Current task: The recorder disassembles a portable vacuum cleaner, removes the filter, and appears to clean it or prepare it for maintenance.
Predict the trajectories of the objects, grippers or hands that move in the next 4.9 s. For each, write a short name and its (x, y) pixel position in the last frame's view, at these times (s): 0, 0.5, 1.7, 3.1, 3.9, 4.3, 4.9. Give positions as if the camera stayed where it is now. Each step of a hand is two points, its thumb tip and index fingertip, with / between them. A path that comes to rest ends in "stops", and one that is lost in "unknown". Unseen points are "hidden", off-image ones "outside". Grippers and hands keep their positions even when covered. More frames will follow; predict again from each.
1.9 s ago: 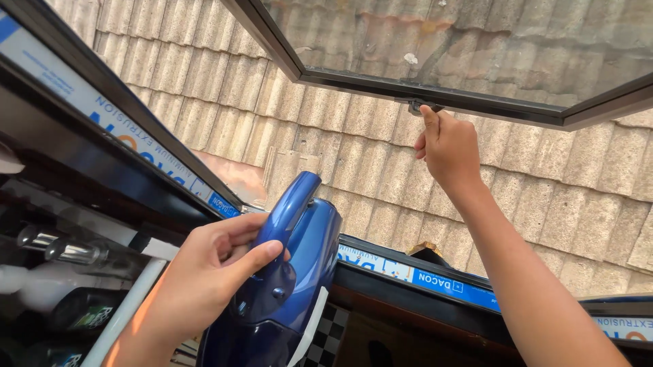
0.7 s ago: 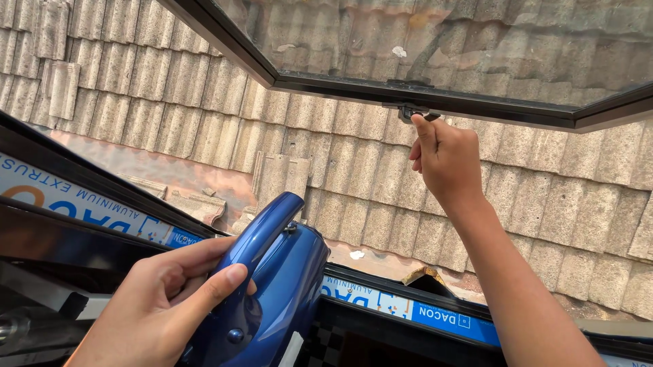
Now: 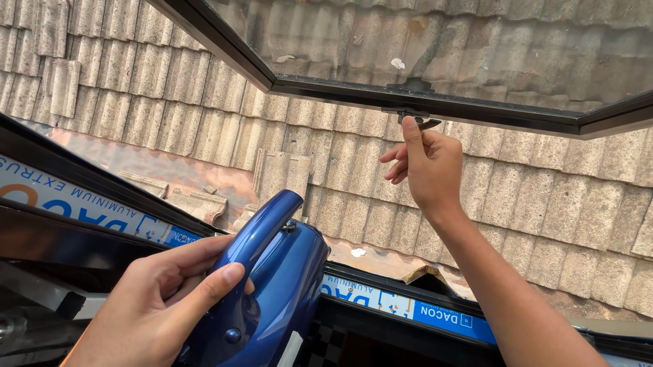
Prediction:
blue handheld vacuum cleaner: (261, 293) (275, 292) (282, 293) (280, 293) (277, 294) (274, 294) (271, 292)
black-framed glass window: (428, 56) (412, 100) stops
left hand: (236, 273)/(243, 250) (253, 268)/(257, 244) (264, 261)/(269, 244) (260, 261)/(265, 244) (255, 262)/(262, 243) (252, 262)/(257, 244) (251, 258)/(256, 242)
right hand: (412, 120)/(398, 159) (359, 168)/(323, 181) (363, 169)/(325, 184) (342, 204)/(327, 192) (346, 178)/(308, 207) (348, 182)/(309, 209) (349, 176)/(311, 207)

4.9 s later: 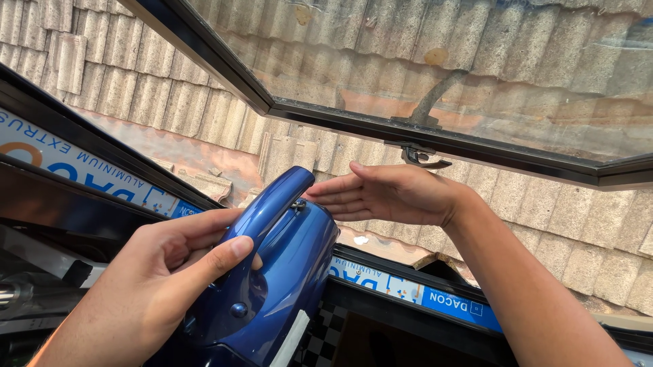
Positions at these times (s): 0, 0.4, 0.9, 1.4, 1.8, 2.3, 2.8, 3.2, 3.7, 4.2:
blue handheld vacuum cleaner: (265, 277) (265, 277) (264, 278) (262, 286) (251, 317) (250, 329) (250, 337) (256, 336) (258, 340) (261, 342)
left hand: (243, 242)/(252, 224) (243, 240)/(254, 222) (240, 242)/(251, 226) (250, 242)/(256, 224) (261, 252)/(275, 229) (241, 280)/(272, 239) (225, 311)/(275, 248) (239, 297)/(276, 246) (248, 293)/(280, 247) (246, 300)/(277, 248)
right hand: (351, 157)/(310, 189) (353, 149)/(320, 178) (348, 164)/(328, 173) (337, 184)/(329, 185) (285, 218)/(268, 196) (293, 215)/(280, 199) (293, 224)/(282, 209) (296, 226)/(284, 209) (301, 228)/(286, 211) (295, 223)/(282, 211)

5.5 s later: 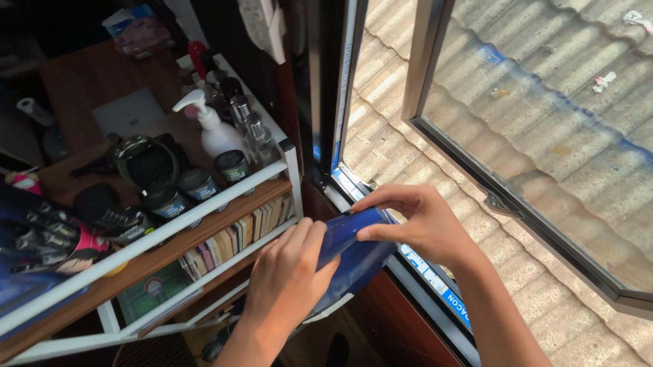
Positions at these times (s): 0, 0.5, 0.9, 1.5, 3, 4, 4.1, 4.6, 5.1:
blue handheld vacuum cleaner: (337, 260) outside outside outside hidden hidden hidden hidden hidden
left hand: (338, 258)/(323, 238) outside outside outside unknown
right hand: (366, 230)/(358, 207) (222, 357)/(203, 335) outside outside outside unknown

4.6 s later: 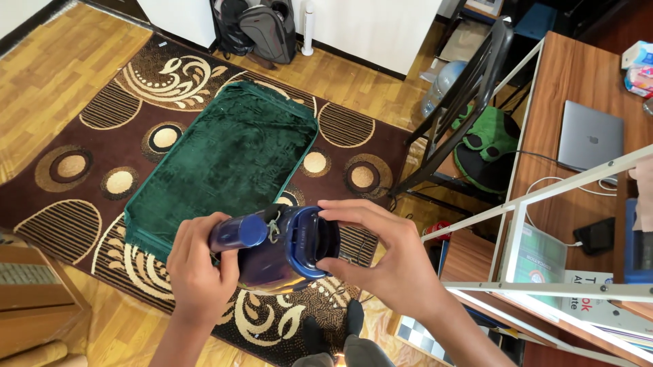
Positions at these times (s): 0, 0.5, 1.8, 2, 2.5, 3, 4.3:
blue handheld vacuum cleaner: (278, 250) (273, 250) (290, 186) (296, 170) (293, 144) (253, 120) (277, 143)
left hand: (231, 232)/(224, 220) (228, 231)/(219, 218) (251, 182)/(239, 163) (258, 171)/(246, 150) (251, 139)/(242, 125) (216, 115)/(211, 96) (254, 140)/(245, 136)
right hand: (325, 269)/(322, 216) (333, 258)/(317, 234) (356, 182)/(334, 173) (359, 154)/(337, 144) (354, 142)/(331, 127) (318, 107)/(297, 89) (292, 131)/(307, 149)

